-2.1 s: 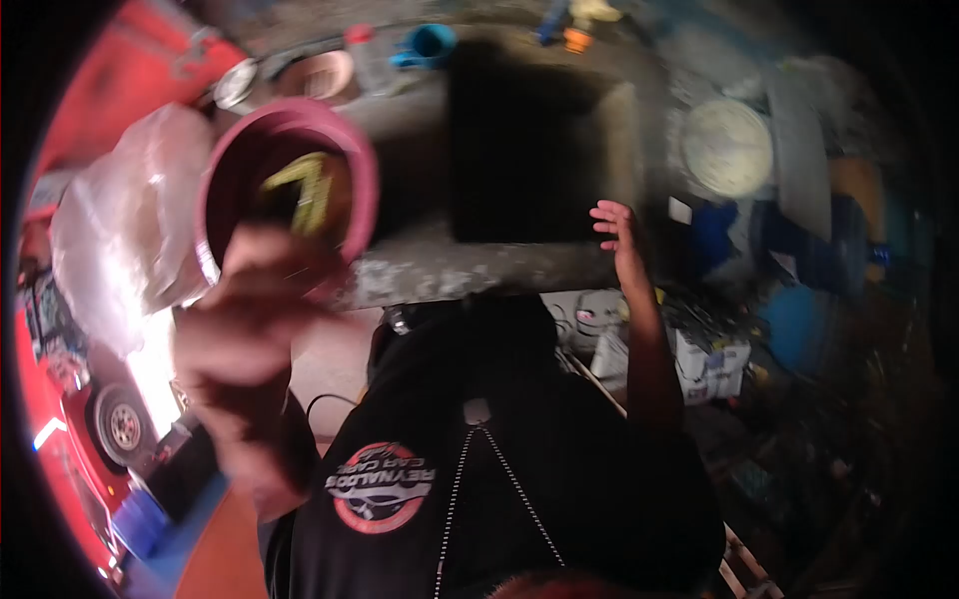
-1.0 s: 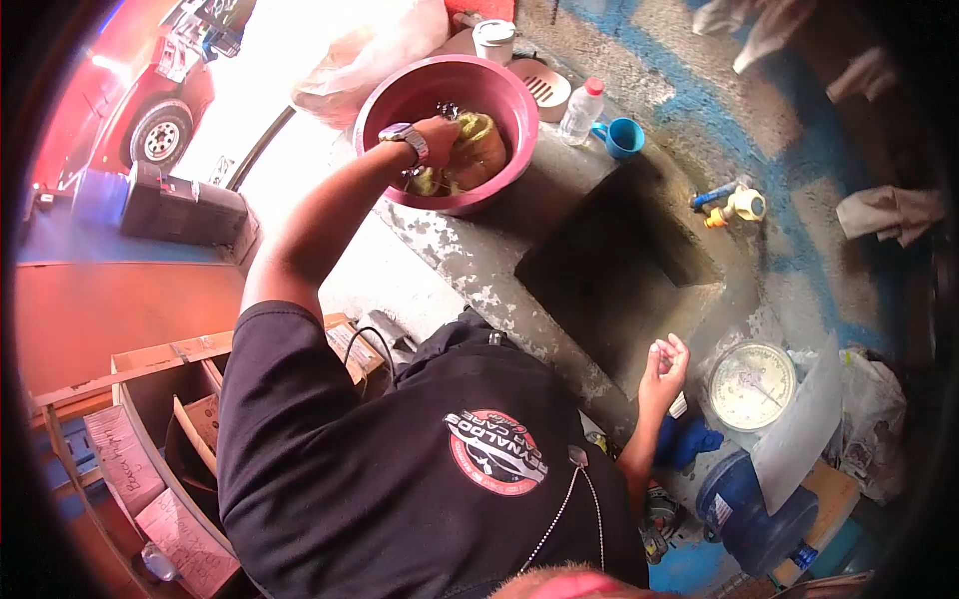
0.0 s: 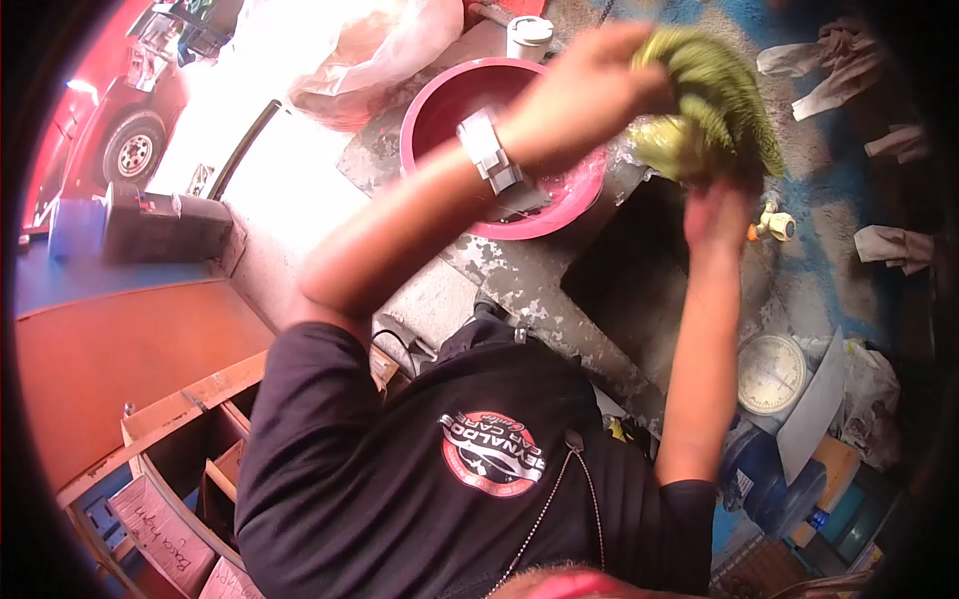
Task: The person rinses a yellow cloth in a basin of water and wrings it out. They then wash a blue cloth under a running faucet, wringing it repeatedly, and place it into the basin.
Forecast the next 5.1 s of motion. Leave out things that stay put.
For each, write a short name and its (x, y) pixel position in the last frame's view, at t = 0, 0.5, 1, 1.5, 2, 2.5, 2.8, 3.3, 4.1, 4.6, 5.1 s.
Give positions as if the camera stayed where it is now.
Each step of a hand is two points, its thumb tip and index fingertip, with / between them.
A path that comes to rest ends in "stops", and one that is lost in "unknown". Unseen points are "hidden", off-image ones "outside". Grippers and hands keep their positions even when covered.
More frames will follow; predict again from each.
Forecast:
yellow cloth: (704, 108) (688, 277) (688, 265) (689, 284) (698, 299) (725, 306) (709, 263) (575, 148) (574, 171) stops
blue cloth: (717, 424) (717, 424) (717, 424) (717, 424) (717, 424) (717, 424) (717, 424) (717, 424) (725, 437) (703, 283) (702, 269)
left hand: (679, 104)/(690, 74) (689, 243)/(695, 258) (705, 271)/(692, 270) (697, 255)/(694, 259) (734, 277)/(735, 267) (761, 285)/(759, 273) (755, 258)/(758, 242) (567, 117)/(584, 88) (706, 400)/(713, 374) (729, 298)/(713, 280) (727, 257)/(717, 243)
right hand: (717, 146)/(733, 121) (685, 305)/(712, 275) (679, 293)/(679, 284) (698, 291)/(712, 262) (694, 281)/(700, 274) (720, 292)/(718, 281) (721, 308)/(702, 300) (686, 375)/(698, 365) (745, 446)/(754, 441) (791, 246)/(812, 238) (761, 307)/(774, 296)

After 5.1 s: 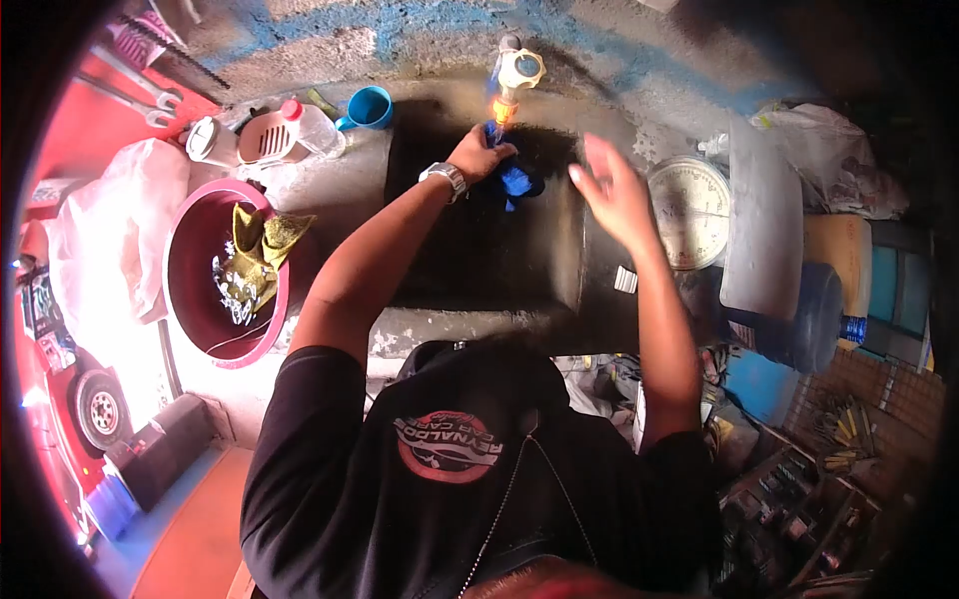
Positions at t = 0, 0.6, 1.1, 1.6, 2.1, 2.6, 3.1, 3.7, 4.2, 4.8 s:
blue cloth: (512, 172) (496, 176) (478, 148) (488, 157) (497, 162) (462, 178) (463, 160) (473, 173) (521, 190) (511, 171)
small white soap bar: (625, 280) (598, 235) hidden hidden hidden hidden hidden hidden (552, 159) hidden
left hand: (515, 145)/(500, 137) (475, 161)/(501, 157) (468, 132)/(494, 131) (476, 143)/(497, 141) (485, 153)/(511, 150) (435, 152)/(471, 146) (450, 139)/(472, 138) (477, 144)/(501, 141) (461, 169)/(486, 169) (455, 150)/(493, 154)
right hand: (575, 177)/(591, 147) (588, 239)/(597, 228) (485, 135)/(476, 127) (477, 125)/(470, 122) (494, 121)/(488, 130) (439, 155)/(447, 144) (463, 136)/(470, 131) (480, 137)/(479, 131) (545, 132)/(530, 141) (476, 140)/(475, 145)

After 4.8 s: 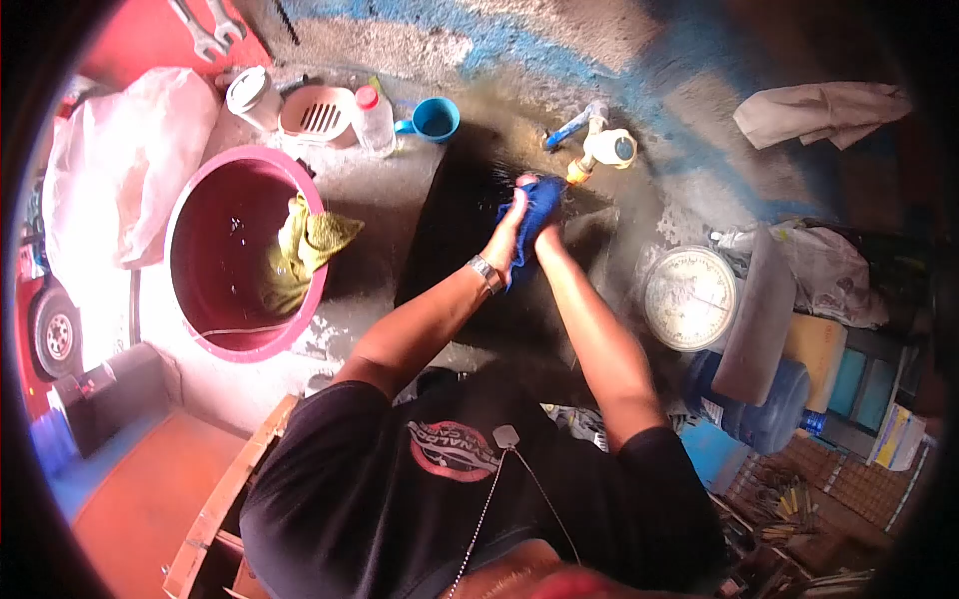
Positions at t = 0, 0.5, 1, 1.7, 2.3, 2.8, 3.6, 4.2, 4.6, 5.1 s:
blue cloth: (535, 214) (542, 220) (520, 206) (519, 219) (508, 198) (500, 220) (490, 260) (483, 236) (491, 221) (526, 224)
left hand: (515, 195)/(547, 208) (516, 184)/(555, 191) (508, 201)/(524, 186) (526, 189)/(555, 192) (517, 184)/(538, 184) (522, 191)/(549, 191) (468, 203)/(505, 202) (490, 190)/(513, 188) (497, 194)/(523, 198) (512, 176)/(549, 187)
right hand: (530, 187)/(525, 190) (526, 203)/(533, 186) (504, 208)/(518, 180) (539, 184)/(549, 174) (525, 189)/(533, 181) (533, 192)/(536, 182) (515, 218)/(516, 202) (508, 192)/(513, 178) (530, 192)/(529, 188) (562, 194)/(546, 193)

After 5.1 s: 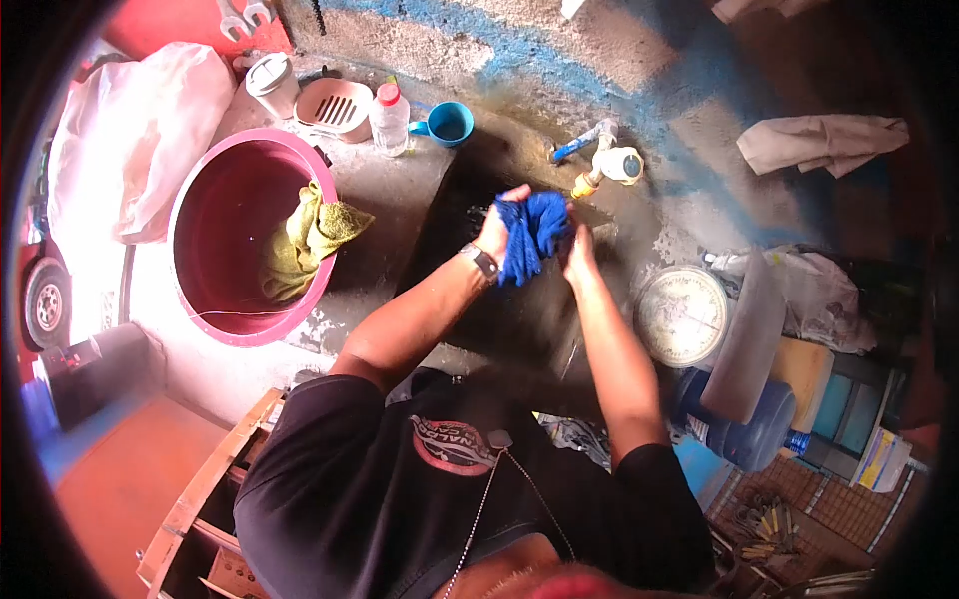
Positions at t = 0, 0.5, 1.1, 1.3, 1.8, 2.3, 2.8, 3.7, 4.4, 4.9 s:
blue cloth: (530, 232) (512, 264) (520, 266) (533, 254) (501, 236) (506, 242) (530, 255) (526, 252) (498, 243) (522, 240)
left hand: (521, 185)/(556, 198) (513, 197)/(531, 206) (518, 194)/(545, 205) (527, 198)/(571, 216) (500, 193)/(521, 215) (531, 200)/(552, 214) (535, 217)/(565, 234) (525, 224)/(550, 229) (506, 205)/(530, 201) (492, 229)/(511, 215)
right hand: (566, 206)/(550, 204) (523, 210)/(530, 194) (527, 196)/(527, 191) (542, 192)/(539, 194) (514, 212)/(517, 202) (540, 201)/(535, 199) (592, 221)/(557, 228) (539, 256)/(550, 250) (507, 198)/(510, 181) (489, 235)/(498, 212)

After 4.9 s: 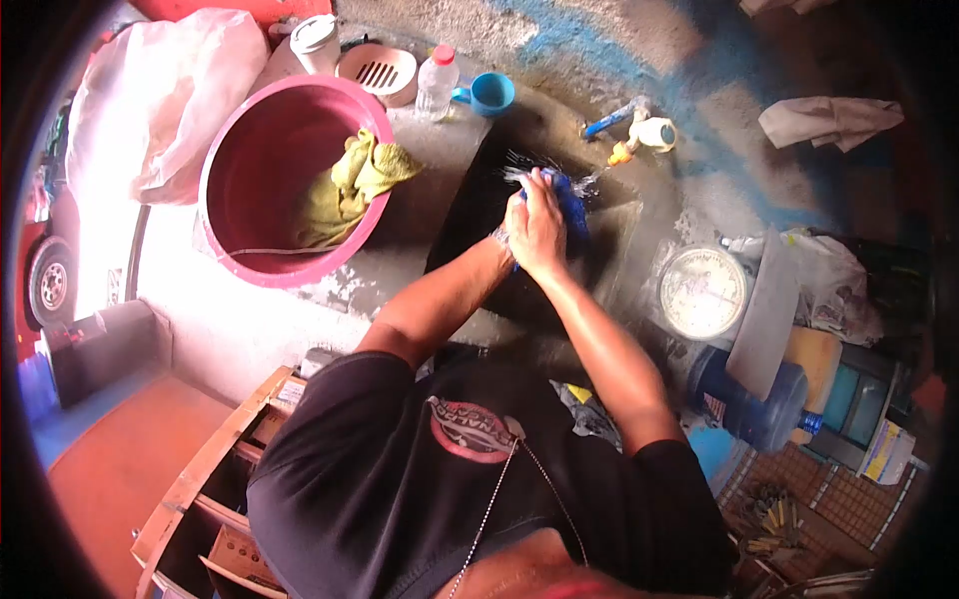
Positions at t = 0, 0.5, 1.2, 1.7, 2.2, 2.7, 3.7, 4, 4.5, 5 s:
blue cloth: (560, 202) (526, 251) (523, 192) (565, 178) (571, 202) (584, 198) (527, 203) (538, 189) (550, 211) (553, 209)
left hand: (530, 193)/(549, 181) (542, 203)/(559, 199) (523, 182)/(541, 178) (541, 176)/(555, 172) (563, 171)/(586, 174) (581, 217)/(596, 194) (527, 169)/(558, 167) (532, 168)/(547, 173) (575, 178)/(593, 176) (588, 177)/(604, 177)
right hand: (533, 192)/(541, 173) (523, 193)/(525, 183) (516, 201)/(528, 174) (540, 175)/(550, 161) (598, 171)/(589, 173) (597, 197)/(594, 186) (545, 191)/(559, 175) (542, 176)/(554, 159) (579, 179)/(586, 175) (578, 180)/(580, 173)

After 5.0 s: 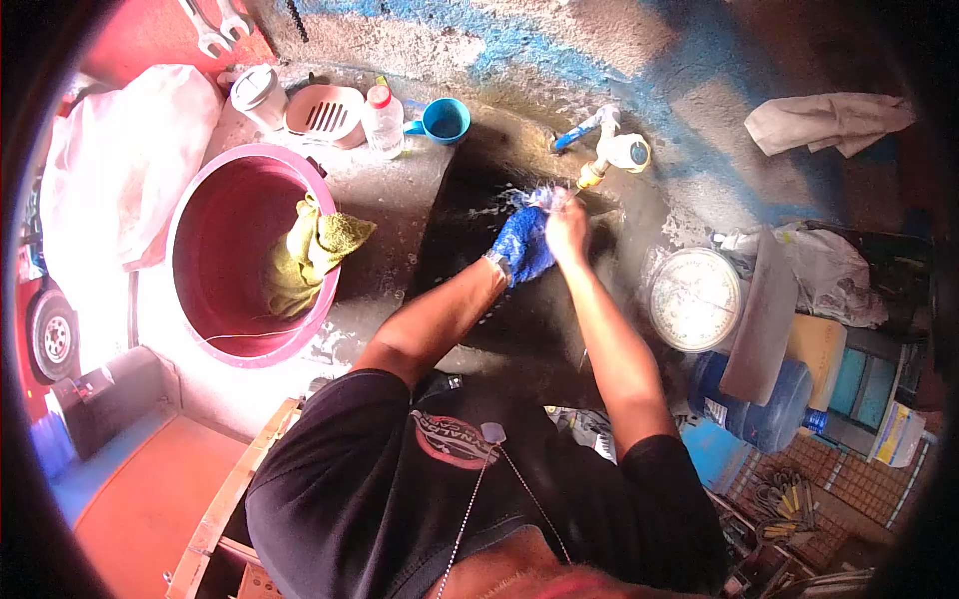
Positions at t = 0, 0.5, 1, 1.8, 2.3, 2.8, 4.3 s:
blue cloth: (523, 241) (524, 208) (543, 234) (505, 237) (505, 228) (510, 218) (501, 247)
left hand: (557, 203)/(574, 203) (511, 208)/(527, 192) (519, 179)/(564, 196) (531, 196)/(564, 204) (529, 203)/(550, 202) (518, 209)/(528, 203) (490, 213)/(531, 210)
right hand: (548, 204)/(551, 195) (511, 218)/(524, 188) (582, 195)/(574, 197) (542, 191)/(538, 194) (539, 192)/(542, 187) (531, 217)/(543, 200) (511, 235)/(517, 211)

